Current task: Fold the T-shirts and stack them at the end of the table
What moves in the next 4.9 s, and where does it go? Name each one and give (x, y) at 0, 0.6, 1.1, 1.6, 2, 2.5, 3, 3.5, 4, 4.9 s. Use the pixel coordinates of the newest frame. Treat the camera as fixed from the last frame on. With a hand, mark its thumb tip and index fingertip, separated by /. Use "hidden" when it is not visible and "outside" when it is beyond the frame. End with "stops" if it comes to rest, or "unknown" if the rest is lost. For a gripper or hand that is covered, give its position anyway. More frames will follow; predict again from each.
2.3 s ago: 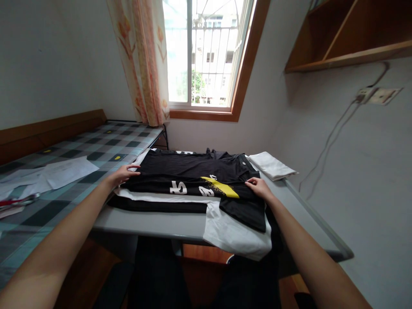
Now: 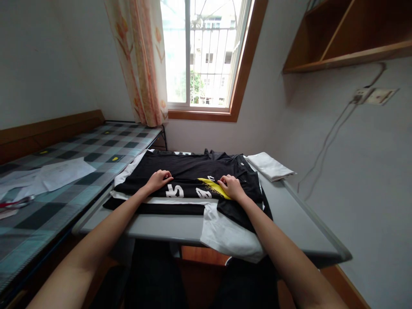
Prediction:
left hand: (174, 178)/(171, 180) (173, 176)/(171, 179) (163, 177)/(162, 175) (142, 183)/(143, 176) (169, 188)/(173, 181) (154, 186)/(146, 176) (142, 192)/(143, 182) (134, 194)/(142, 190) (134, 192)/(138, 192) (116, 195)/(122, 196)
right hand: (219, 181)/(220, 184) (239, 180)/(242, 185) (241, 181)/(246, 187) (246, 183)/(249, 186) (223, 183)/(222, 177) (229, 194)/(229, 182) (242, 197)/(241, 186) (255, 198)/(247, 194) (256, 196)/(249, 193) (266, 202)/(259, 202)

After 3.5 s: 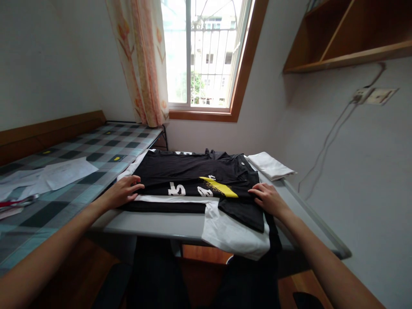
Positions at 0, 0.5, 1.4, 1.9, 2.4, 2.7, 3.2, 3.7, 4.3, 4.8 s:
black T-shirt with yellow and white print: (195, 177) (196, 177) (194, 182) (193, 185) stops
left hand: (137, 193)/(144, 189) (136, 191)/(141, 191) (119, 193)/(125, 194) (131, 194)/(131, 192) (183, 185)/(184, 188) (179, 189)/(178, 189) (176, 186)/(176, 187) (206, 176)/(208, 175) stops
right hand: (255, 197)/(247, 193) (256, 195)/(249, 192) (267, 200)/(260, 201) (264, 207)/(259, 206) (215, 192)/(211, 190) (212, 189)/(212, 190) (229, 190)/(227, 187) (218, 177)/(220, 177) (216, 159)/(215, 159) (216, 157)/(218, 154)

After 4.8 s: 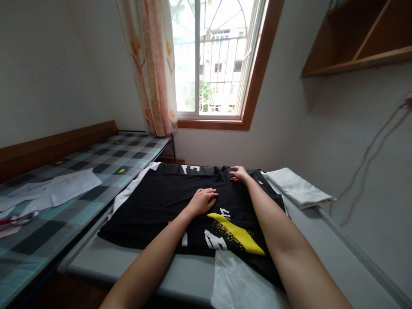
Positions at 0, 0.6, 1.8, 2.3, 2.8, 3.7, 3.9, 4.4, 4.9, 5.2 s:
left hand: (215, 200)/(219, 197) (215, 200)/(219, 196) (219, 181)/(220, 181) (215, 184)/(218, 182) (219, 185)/(221, 182) (222, 192)/(229, 189) (220, 192)/(228, 191) (223, 190)/(227, 191) (222, 192)/(226, 184) (222, 192)/(227, 184)
right hand: (227, 173)/(230, 169) (230, 170)/(234, 167) (240, 199)/(234, 197) (240, 191)/(239, 191) (238, 196)/(239, 197) (232, 198)/(231, 193) (232, 204)/(230, 197) (239, 203)/(231, 201) (233, 203)/(231, 206) (229, 205)/(229, 208)

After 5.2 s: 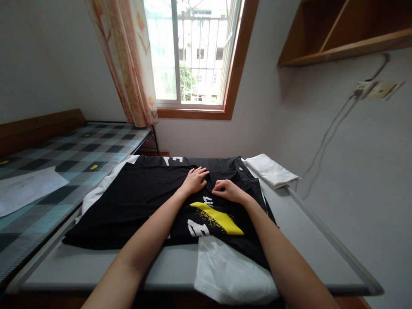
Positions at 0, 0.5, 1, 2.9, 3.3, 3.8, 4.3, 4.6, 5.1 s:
left hand: (205, 181)/(210, 173) (196, 173)/(196, 168) (206, 175)/(207, 170) (138, 168)/(142, 166) (129, 171)/(129, 170) (109, 196)/(114, 193) (109, 197)/(112, 194) (115, 198)/(121, 194) (120, 197)/(123, 197)
right hand: (212, 193)/(212, 195) (213, 192)/(212, 194) (214, 180)/(213, 177) (227, 174)/(226, 172) (234, 173)/(231, 172) (244, 192)/(241, 191) (258, 187)/(254, 185) (239, 196)/(236, 192) (209, 199)/(205, 195)

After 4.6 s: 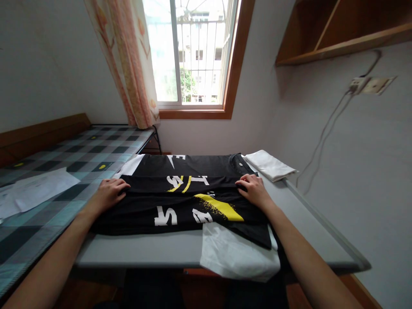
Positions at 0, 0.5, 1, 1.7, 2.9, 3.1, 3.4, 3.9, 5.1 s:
left hand: (125, 192)/(130, 189) (130, 191)/(132, 191) (117, 190)/(122, 189) (112, 191)/(117, 189) (136, 205)/(145, 202) (167, 205)/(174, 202) (188, 201)/(193, 199) (189, 194)/(192, 194) (131, 208)/(138, 205)
right hand: (239, 188)/(236, 185) (211, 192)/(208, 188) (200, 186)/(199, 187) (205, 186)/(202, 186) (245, 191)/(236, 185) (246, 190)/(240, 187) (250, 187)/(245, 185) (251, 190)/(245, 188) (204, 203)/(197, 201)

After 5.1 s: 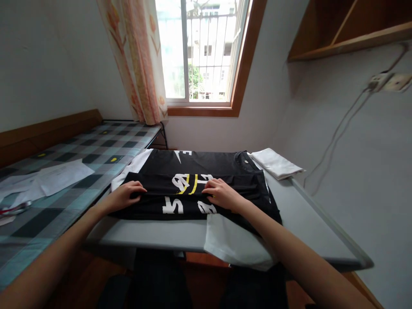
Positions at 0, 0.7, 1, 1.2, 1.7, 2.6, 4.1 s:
left hand: (141, 197)/(148, 195) (129, 194)/(136, 190) (130, 190)/(133, 193) (129, 189)/(131, 193) (118, 195)/(126, 195) (158, 182)/(160, 178) (151, 187)/(149, 176)
right hand: (209, 196)/(203, 194) (204, 195)/(200, 195) (204, 195)/(200, 194) (204, 194)/(200, 194) (203, 195)/(201, 194) (205, 186)/(203, 182) (239, 185)/(240, 176)

